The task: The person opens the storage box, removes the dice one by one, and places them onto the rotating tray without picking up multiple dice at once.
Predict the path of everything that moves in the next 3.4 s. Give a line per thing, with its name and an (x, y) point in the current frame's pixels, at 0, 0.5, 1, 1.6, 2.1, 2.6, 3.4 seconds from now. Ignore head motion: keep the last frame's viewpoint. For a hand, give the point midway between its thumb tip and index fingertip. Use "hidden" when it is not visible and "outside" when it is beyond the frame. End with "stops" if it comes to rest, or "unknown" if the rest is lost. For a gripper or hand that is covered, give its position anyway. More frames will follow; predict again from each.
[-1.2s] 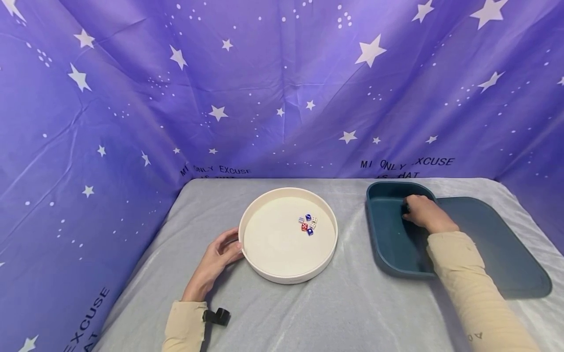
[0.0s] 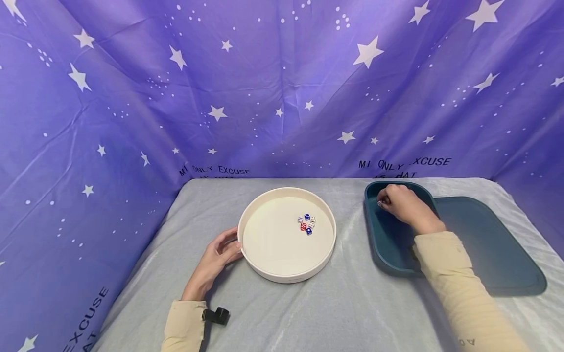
small die: (380, 203) (365, 198) (347, 200) (323, 209) (307, 219) (296, 226) (293, 228)
right hand: (383, 204) (370, 197) (352, 199) (329, 210) (311, 221) (302, 229) (299, 231)

